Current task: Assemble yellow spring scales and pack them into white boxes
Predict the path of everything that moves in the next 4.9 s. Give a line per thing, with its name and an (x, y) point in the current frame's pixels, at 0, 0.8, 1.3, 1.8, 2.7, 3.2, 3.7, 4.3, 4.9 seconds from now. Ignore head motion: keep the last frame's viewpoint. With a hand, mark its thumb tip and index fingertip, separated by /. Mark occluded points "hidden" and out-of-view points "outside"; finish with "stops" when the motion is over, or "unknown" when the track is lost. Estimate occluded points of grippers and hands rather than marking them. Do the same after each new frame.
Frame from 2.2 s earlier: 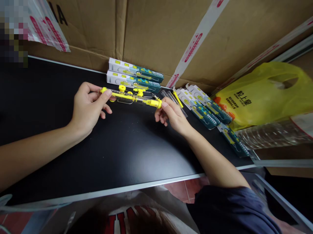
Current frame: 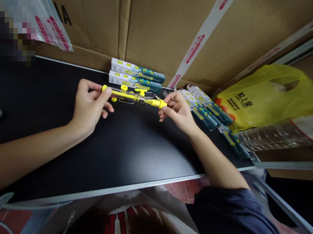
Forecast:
yellow spring scale with clear tube: (134, 98) (133, 98) (133, 99) (133, 100) (135, 98) (133, 98) (132, 98) (142, 97) (156, 111)
left hand: (113, 89)/(100, 89) (113, 90)/(101, 89) (115, 90)/(100, 89) (113, 91)/(99, 93) (114, 90)/(100, 91) (113, 88)/(100, 89) (112, 89)/(99, 89) (123, 97)/(117, 93) (132, 132)/(147, 120)
right hand: (161, 107)/(167, 103) (158, 111)/(165, 104) (158, 107)/(164, 104) (157, 107)/(162, 105) (166, 98)/(155, 99) (158, 109)/(161, 103) (157, 107)/(160, 105) (169, 96)/(168, 94) (178, 91)/(172, 92)

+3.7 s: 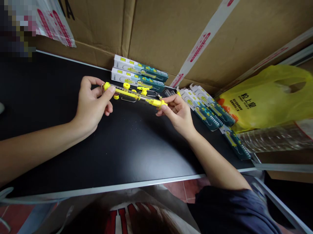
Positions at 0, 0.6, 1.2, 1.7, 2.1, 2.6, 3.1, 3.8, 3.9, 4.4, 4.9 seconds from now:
yellow spring scale with clear tube: (135, 96) (145, 95) (159, 110) (158, 115) (157, 117) (151, 109) (150, 109) (148, 108) (147, 106) (148, 108) (149, 109)
left hand: (115, 86)/(102, 86) (126, 95)/(120, 91) (134, 130)/(150, 118) (134, 136)/(149, 134) (135, 139)/(149, 136) (134, 124)/(140, 124) (132, 120)/(145, 111) (130, 116)/(145, 109) (130, 114)/(143, 107) (129, 116)/(143, 110) (131, 117)/(143, 111)
right hand: (161, 106)/(163, 103) (173, 95)/(172, 93) (182, 89)/(175, 90) (182, 91)/(173, 94) (180, 90)/(171, 96) (179, 92)/(172, 96) (178, 94)/(176, 99) (176, 97)/(177, 99) (177, 97)/(177, 98) (178, 99)/(179, 101) (177, 105)/(180, 100)

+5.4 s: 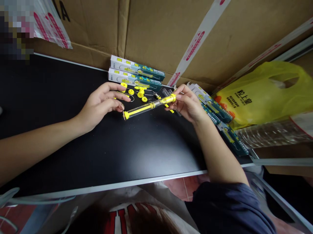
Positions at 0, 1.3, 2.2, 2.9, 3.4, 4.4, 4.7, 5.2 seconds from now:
yellow spring scale with clear tube: (150, 106) (144, 94) (143, 101) (141, 95) (139, 97) (136, 96) (135, 96) (134, 97)
left hand: (119, 103)/(127, 92) (112, 90)/(124, 88) (116, 89)/(127, 91) (112, 88)/(123, 89) (119, 93)/(125, 94) (118, 90)/(119, 81) (115, 89)/(118, 85) (116, 91)/(113, 93)
right hand: (174, 96)/(177, 96) (171, 98)/(175, 94) (163, 100)/(153, 103) (167, 99)/(168, 97) (166, 100)/(167, 99) (164, 103)/(167, 101) (160, 106)/(164, 101) (159, 108)/(161, 101)

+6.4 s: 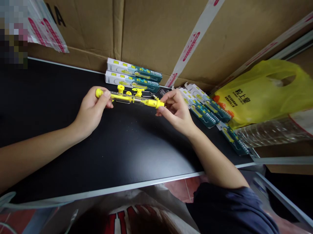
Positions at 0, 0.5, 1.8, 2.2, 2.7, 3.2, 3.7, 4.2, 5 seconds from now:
left hand: (110, 93)/(110, 95) (114, 93)/(109, 94) (119, 98)/(107, 94) (116, 95)/(110, 95) (113, 95)/(109, 91) (117, 96)/(110, 95) (108, 91)/(97, 87) (109, 89)/(96, 89) (111, 90)/(96, 88)
right hand: (159, 109)/(162, 103) (159, 108)/(161, 103) (156, 110)/(158, 106) (159, 110)/(166, 101) (159, 110)/(164, 101) (160, 107)/(162, 99) (156, 108)/(161, 101) (154, 112)/(158, 103) (153, 113)/(158, 106)

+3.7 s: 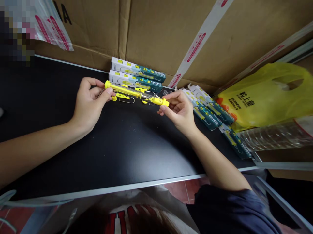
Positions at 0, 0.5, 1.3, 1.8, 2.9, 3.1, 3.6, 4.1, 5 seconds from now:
yellow spring scale with clear tube: (136, 94) (135, 97) (135, 97) (135, 96) (136, 95) (136, 95) (136, 96) (136, 96) (136, 101)
left hand: (112, 90)/(101, 86) (113, 87)/(100, 87) (115, 88)/(100, 86) (111, 89)/(100, 86) (112, 90)/(99, 85) (113, 90)/(100, 86) (115, 90)/(101, 87) (113, 89)/(101, 86) (116, 92)/(117, 94)
right hand: (160, 108)/(165, 101) (157, 112)/(161, 103) (157, 113)/(161, 106) (158, 110)/(161, 103) (160, 109)/(164, 101) (161, 109)/(164, 101) (161, 110)/(164, 102) (159, 110)/(162, 101) (156, 115)/(165, 106)

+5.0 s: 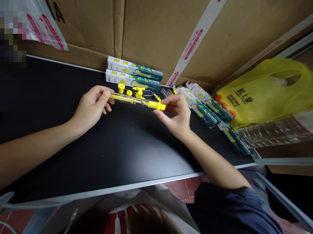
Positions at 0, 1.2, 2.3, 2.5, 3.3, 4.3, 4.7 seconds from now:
yellow spring scale with clear tube: (133, 100) (121, 136) (115, 122) (111, 114) (105, 117) (111, 122) (115, 133)
U-shaped metal wire loop: (124, 100) (124, 100) (124, 100) (124, 100) hidden (138, 108) (138, 115)
left hand: (112, 91)/(114, 94) (138, 128)/(140, 112) (122, 105)/(126, 104) (115, 98)/(119, 97) (110, 96)/(110, 95) (124, 104)/(123, 102) (132, 115)/(130, 116)
right hand: (153, 114)/(162, 105) (147, 118)/(145, 108) (155, 107)/(152, 102) (154, 108)/(151, 103) unknown

